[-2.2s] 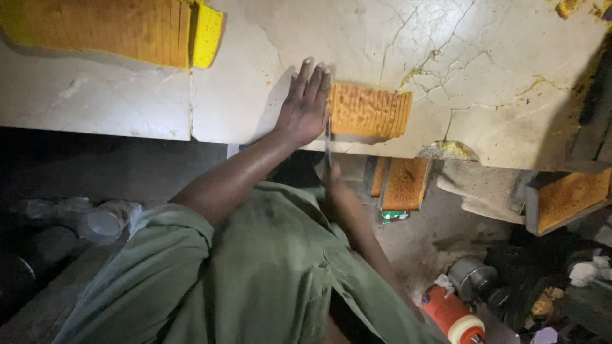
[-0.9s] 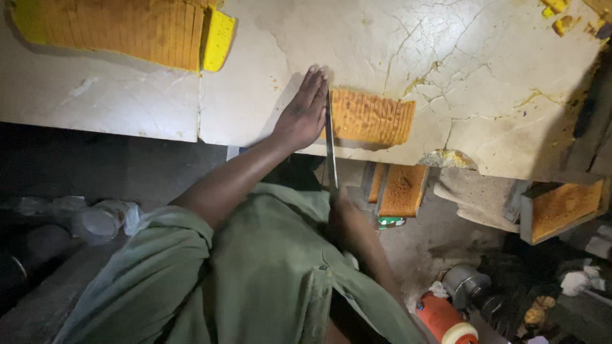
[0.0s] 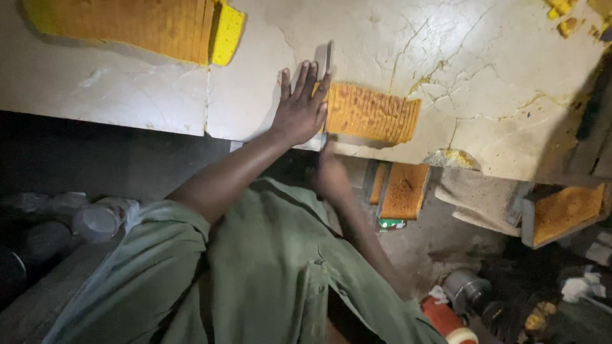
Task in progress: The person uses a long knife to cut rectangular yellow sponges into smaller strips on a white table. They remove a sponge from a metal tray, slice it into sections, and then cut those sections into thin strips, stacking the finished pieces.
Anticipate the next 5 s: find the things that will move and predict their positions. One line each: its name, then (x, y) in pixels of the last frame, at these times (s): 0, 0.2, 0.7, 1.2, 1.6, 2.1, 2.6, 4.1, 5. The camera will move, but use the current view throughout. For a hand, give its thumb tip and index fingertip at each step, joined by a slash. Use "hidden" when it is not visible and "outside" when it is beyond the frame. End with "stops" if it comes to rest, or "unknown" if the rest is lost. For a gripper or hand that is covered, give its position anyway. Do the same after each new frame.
sliced yellow sponge section: (368, 114) (368, 114) (368, 114) (368, 114) (368, 114) (368, 114) (381, 106) hidden hidden
long black-handled knife: (327, 105) (331, 68) (324, 108) (319, 137) (318, 98) (405, 136) (422, 76) (534, 137) hidden
left hand: (324, 106)/(326, 70) (322, 101)/(326, 66) (321, 105)/(322, 69) (316, 102)/(319, 68) (315, 101)/(311, 66) (287, 129)/(293, 108) (328, 133)/(315, 97) (434, 153)/(440, 119) (494, 153)/(504, 117)
right hand: (311, 171)/(334, 138) (317, 137)/(333, 111) (309, 175)/(328, 144) (303, 201)/(326, 161) (295, 162)/(316, 137) (370, 183)/(386, 170) (406, 132)/(409, 123) (503, 149)/(530, 143) (386, 195)/(386, 197)

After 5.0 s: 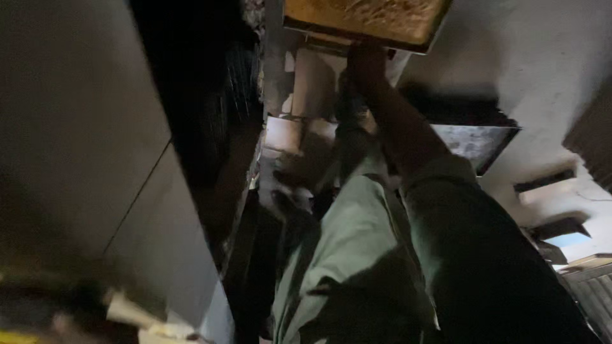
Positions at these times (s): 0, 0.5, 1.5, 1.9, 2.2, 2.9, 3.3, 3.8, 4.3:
rectangular metal tray: (363, 24) (374, 28) outside outside outside outside (87, 321) (86, 341) (83, 328)
rectangular yellow sponge slab: (368, 16) (373, 21) outside outside outside outside (90, 318) (88, 338) (86, 325)
left hand: (83, 297)/outside (57, 323)/outside outside outside (167, 330)/(133, 328) outside (98, 327)/(83, 337) (88, 338)/outside (88, 337)/(75, 339)
right hand: (346, 63)/(354, 54) (326, 32)/(339, 28) outside outside outside outside outside outside outside

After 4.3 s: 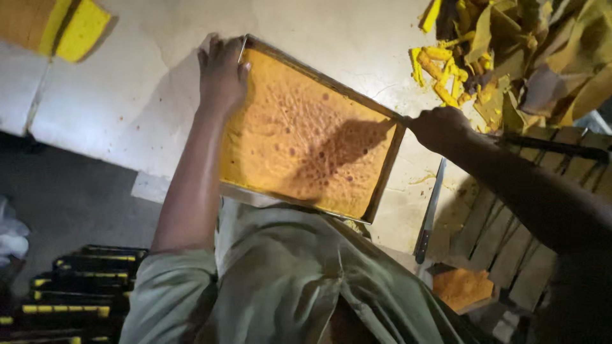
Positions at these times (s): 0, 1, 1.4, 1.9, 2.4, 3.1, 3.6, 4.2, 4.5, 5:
rectangular metal tray: (308, 132) (310, 149) (313, 143) (317, 149) (309, 149) (310, 151) (309, 152) (305, 151) (290, 141) (318, 109)
rectangular yellow sponge slab: (308, 134) (307, 150) (311, 145) (315, 149) (307, 148) (310, 151) (308, 152) (303, 152) (287, 139) (313, 119)
long broad-bladed knife: (497, 137) (431, 298) (442, 272) (308, 216) (421, 276) (241, 152) (236, 240) (391, 201) (483, 191) (483, 191)
left hand: (250, 63)/(242, 31) (251, 67)/(265, 60) (226, 112)/(219, 85) (234, 100)/(224, 87) (226, 102)/(218, 82) (235, 50)/(238, 45) (250, 69)/(242, 70) (242, 68)/(252, 51) (237, 66)/(227, 60) (198, 62)/(184, 56)
right hand: (416, 126)/(400, 121) (384, 234)/(383, 206) (387, 241)/(368, 217) (225, 200)/(227, 196) (372, 250)/(366, 240) (232, 143)/(237, 104) (224, 194)/(223, 179) (390, 209)/(400, 196) (424, 173)/(441, 164) (414, 161)/(414, 159)

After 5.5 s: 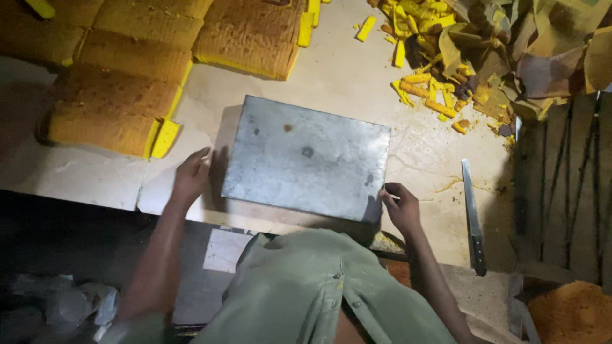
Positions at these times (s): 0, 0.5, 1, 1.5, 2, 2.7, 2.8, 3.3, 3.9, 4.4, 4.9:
rectangular metal tray: (308, 159) (315, 159) (320, 144) (412, 168) outside outside outside outside hidden hidden hidden
rectangular yellow sponge slab: (323, 158) (316, 161) (309, 164) stops
narrow brown paper liner strip: hidden hidden hidden (283, 130) (283, 130) (283, 130) (283, 130) (283, 130) (283, 130) (283, 130) (325, 147)
left hand: (210, 159)/(210, 144) (243, 139)/(247, 131) (247, 132)/(249, 111) (299, 173)/(299, 161) outside outside outside outside (268, 202)/(264, 186) (262, 123)/(260, 116) (258, 132)/(259, 122)
right hand: (382, 192)/(387, 188) (395, 170)/(392, 164) (395, 159)/(394, 145) (519, 241)/(572, 202) outside outside outside outside (438, 213)/(427, 207) (410, 183)/(408, 187) (373, 184)/(386, 185)

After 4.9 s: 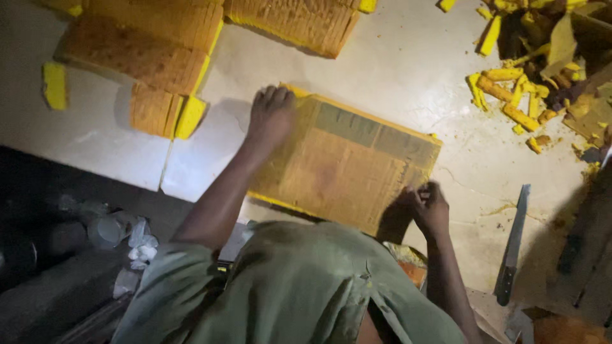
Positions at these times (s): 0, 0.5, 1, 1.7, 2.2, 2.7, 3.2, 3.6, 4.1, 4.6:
rectangular yellow sponge slab: (342, 161) (342, 161) (342, 161) (342, 161) (342, 161) (342, 161) (342, 161) (335, 152) (342, 163) (334, 137)
narrow brown paper liner strip: (361, 127) (394, 156) (474, 159) hidden hidden hidden hidden hidden hidden hidden
wide brown paper liner sheet: (335, 175) (335, 175) (335, 175) (328, 176) (335, 189) (373, 228) (603, 106) (593, 71) stops
left hand: (288, 112)/(291, 100) (405, 254)/(406, 249) (294, 149)/(290, 141) (281, 114)/(283, 102) (274, 198)/(279, 190) (391, 334)/(389, 316) (276, 217)/(269, 194) (208, 166)/(236, 153) (289, 182)/(321, 170) (252, 169)/(226, 158)
right hand: (408, 189)/(423, 191) (425, 204)/(418, 191) (443, 202)/(446, 188) (451, 160)/(460, 141) (408, 200)/(409, 191) (400, 233)/(387, 224) outside (421, 213)/(415, 206) (454, 203)/(417, 201) (392, 272)/(389, 265)

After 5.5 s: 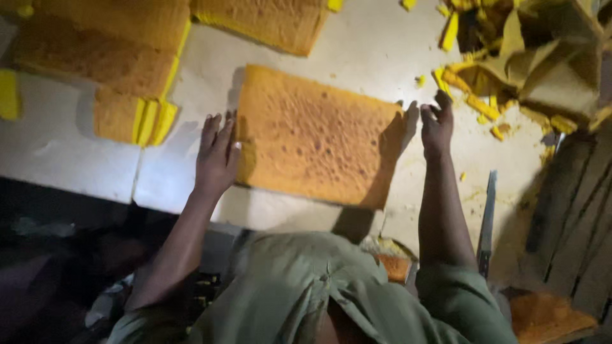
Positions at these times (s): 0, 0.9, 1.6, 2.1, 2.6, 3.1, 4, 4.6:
long black-handled knife: (487, 225) (487, 225) (431, 193) (346, 141) (344, 140) (345, 140) (331, 147) (313, 123)
rectangular yellow sponge slab: (318, 137) (329, 170) (334, 173) stops
left hand: (238, 146)/(230, 119) (289, 160)/(287, 131) (286, 220)/(287, 180) (264, 213)/(259, 164) (299, 224)/(310, 184) (304, 214)/(319, 182) (269, 217)/(274, 175) (262, 214)/(267, 173)
right hand: (420, 103)/(432, 86) (454, 195)/(472, 183) (398, 227)/(408, 217) (328, 177)/(344, 167) (321, 181)/(349, 167) (317, 168)/(341, 155) (313, 197)/(328, 184) (295, 171)/(309, 159)

